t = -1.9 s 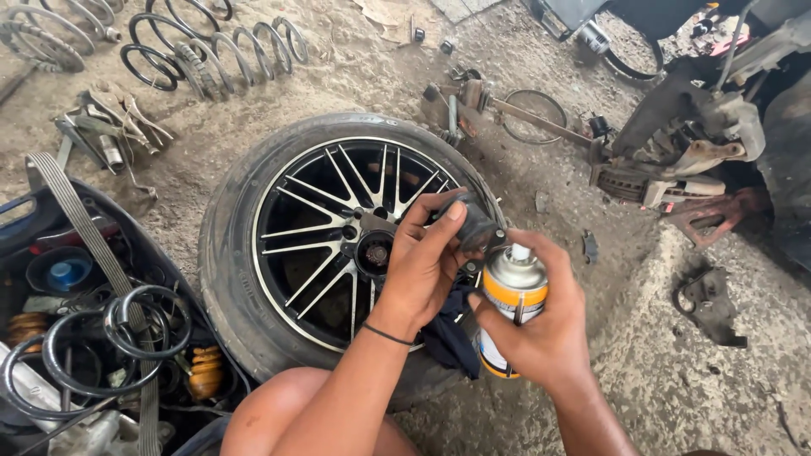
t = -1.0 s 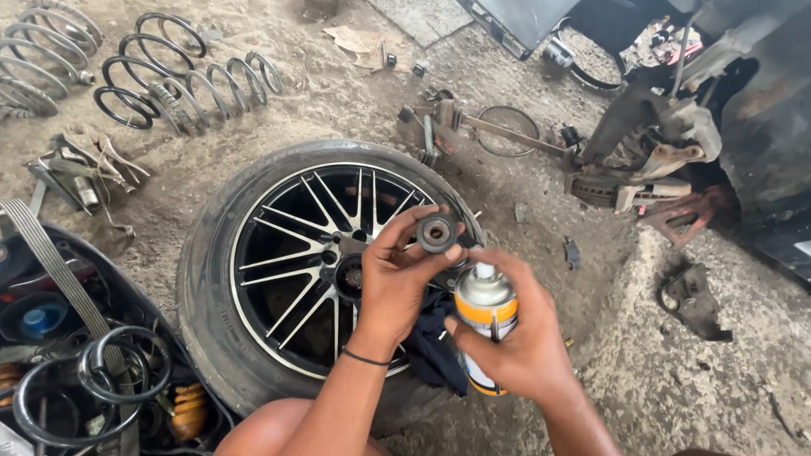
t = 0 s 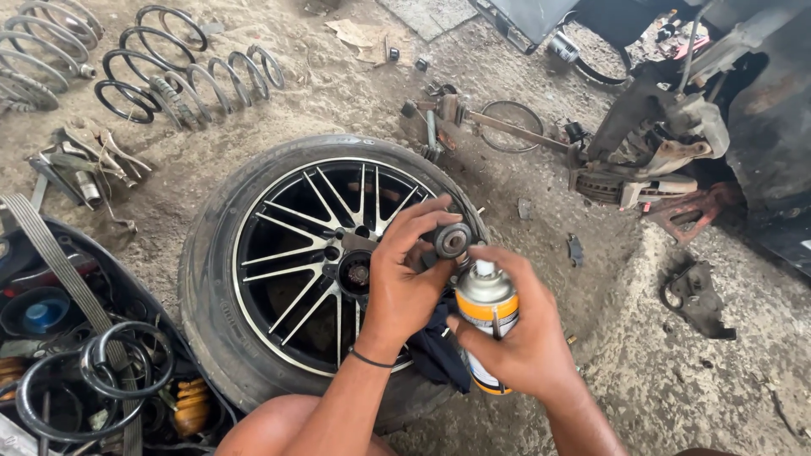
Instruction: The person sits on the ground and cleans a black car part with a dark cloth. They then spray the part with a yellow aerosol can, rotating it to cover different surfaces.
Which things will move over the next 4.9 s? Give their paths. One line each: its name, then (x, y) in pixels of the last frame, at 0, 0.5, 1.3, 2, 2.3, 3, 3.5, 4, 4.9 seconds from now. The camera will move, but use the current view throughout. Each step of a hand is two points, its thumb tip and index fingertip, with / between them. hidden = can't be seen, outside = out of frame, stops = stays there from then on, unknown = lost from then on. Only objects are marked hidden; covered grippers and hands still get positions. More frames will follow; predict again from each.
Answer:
black rubber bushing: (451, 239) (453, 240) (453, 239) (453, 239) (454, 240) (434, 224) (436, 234) (434, 235) (446, 234)
left hand: (454, 253)/(458, 222) (451, 256)/(459, 223) (466, 251)/(458, 220) (468, 253)/(455, 219) (468, 254)/(456, 220) (446, 235)/(423, 195) (413, 219)/(421, 226) (410, 216)/(433, 228) (433, 228)/(441, 213)
right hand: (455, 316)/(479, 249) (452, 319)/(476, 251) (455, 314)/(479, 246) (455, 315)/(476, 247) (457, 316)/(477, 247) (458, 311)/(489, 244) (445, 324)/(469, 257) (445, 326)/(466, 260) (450, 319)/(476, 249)

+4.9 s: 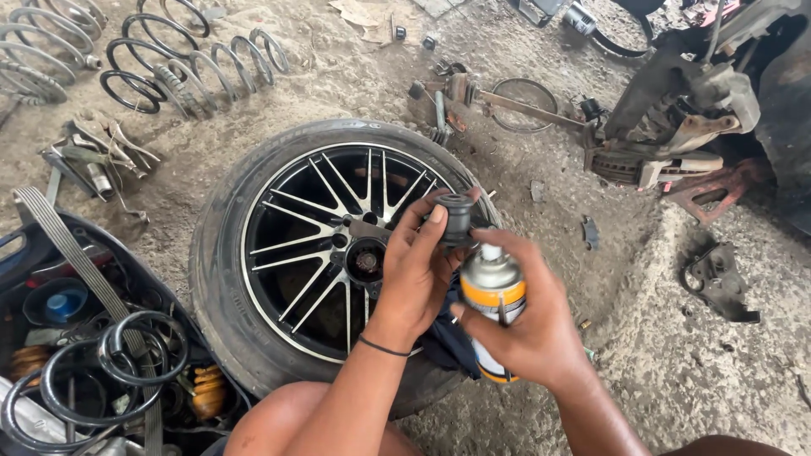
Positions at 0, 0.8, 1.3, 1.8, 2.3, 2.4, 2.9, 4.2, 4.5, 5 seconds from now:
left hand: (440, 212)/(448, 197) (420, 201)/(449, 215) (414, 195)/(434, 231) (419, 198)/(464, 219) (423, 199)/(469, 216) (427, 201)/(463, 216) (441, 212)/(457, 199) (454, 218)/(453, 200) (448, 217)/(453, 185) (440, 214)/(455, 180)
right hand: (459, 306)/(485, 234) (462, 303)/(483, 232) (454, 309)/(466, 238) (458, 308)/(478, 236) (458, 306)/(482, 234) (458, 309)/(480, 237) (468, 301)/(496, 228) (470, 304)/(499, 228) (467, 306)/(494, 232) (457, 311)/(481, 237)

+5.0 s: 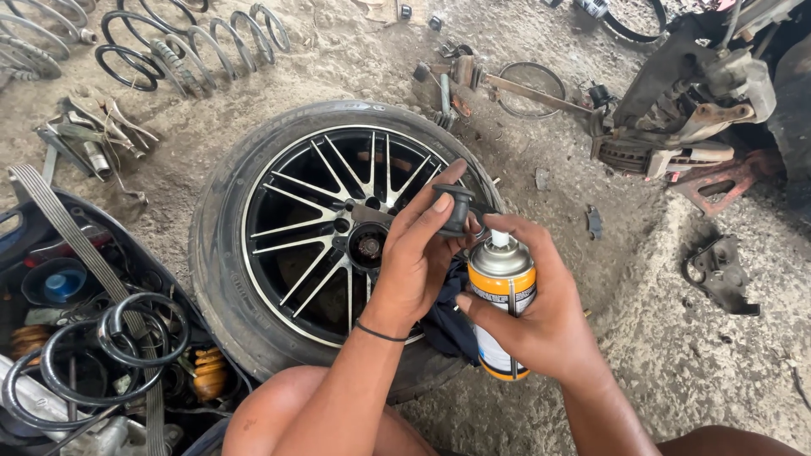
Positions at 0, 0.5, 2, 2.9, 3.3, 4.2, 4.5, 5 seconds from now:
left hand: (448, 201)/(463, 165) (453, 202)/(451, 189) (450, 194)/(456, 167) (431, 188)/(438, 189) (432, 186)/(444, 194) (444, 196)/(449, 176) (441, 198)/(436, 179) (443, 205)/(451, 184)
right hand: (463, 300)/(490, 225) (467, 292)/(499, 218) (472, 286)/(508, 211) (460, 302)/(485, 227) (461, 292)/(495, 220) (468, 293)/(501, 217) (467, 293)/(504, 218) (472, 294)/(508, 218)

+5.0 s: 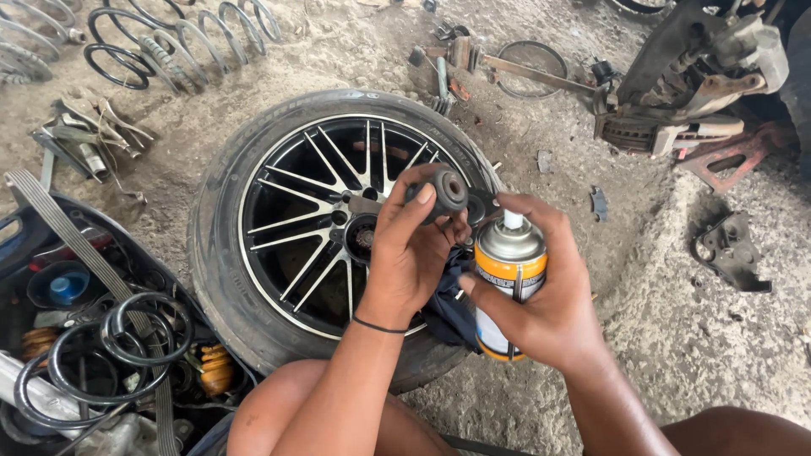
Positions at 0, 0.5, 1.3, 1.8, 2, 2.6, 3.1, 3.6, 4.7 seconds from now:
left hand: (435, 193)/(443, 171) (435, 191)/(422, 186) (429, 187)/(435, 170) (428, 186)/(433, 182) (428, 183)/(447, 187) (430, 185)/(443, 188) (432, 188)/(438, 176) (438, 187)/(453, 157) (430, 200)/(442, 181)

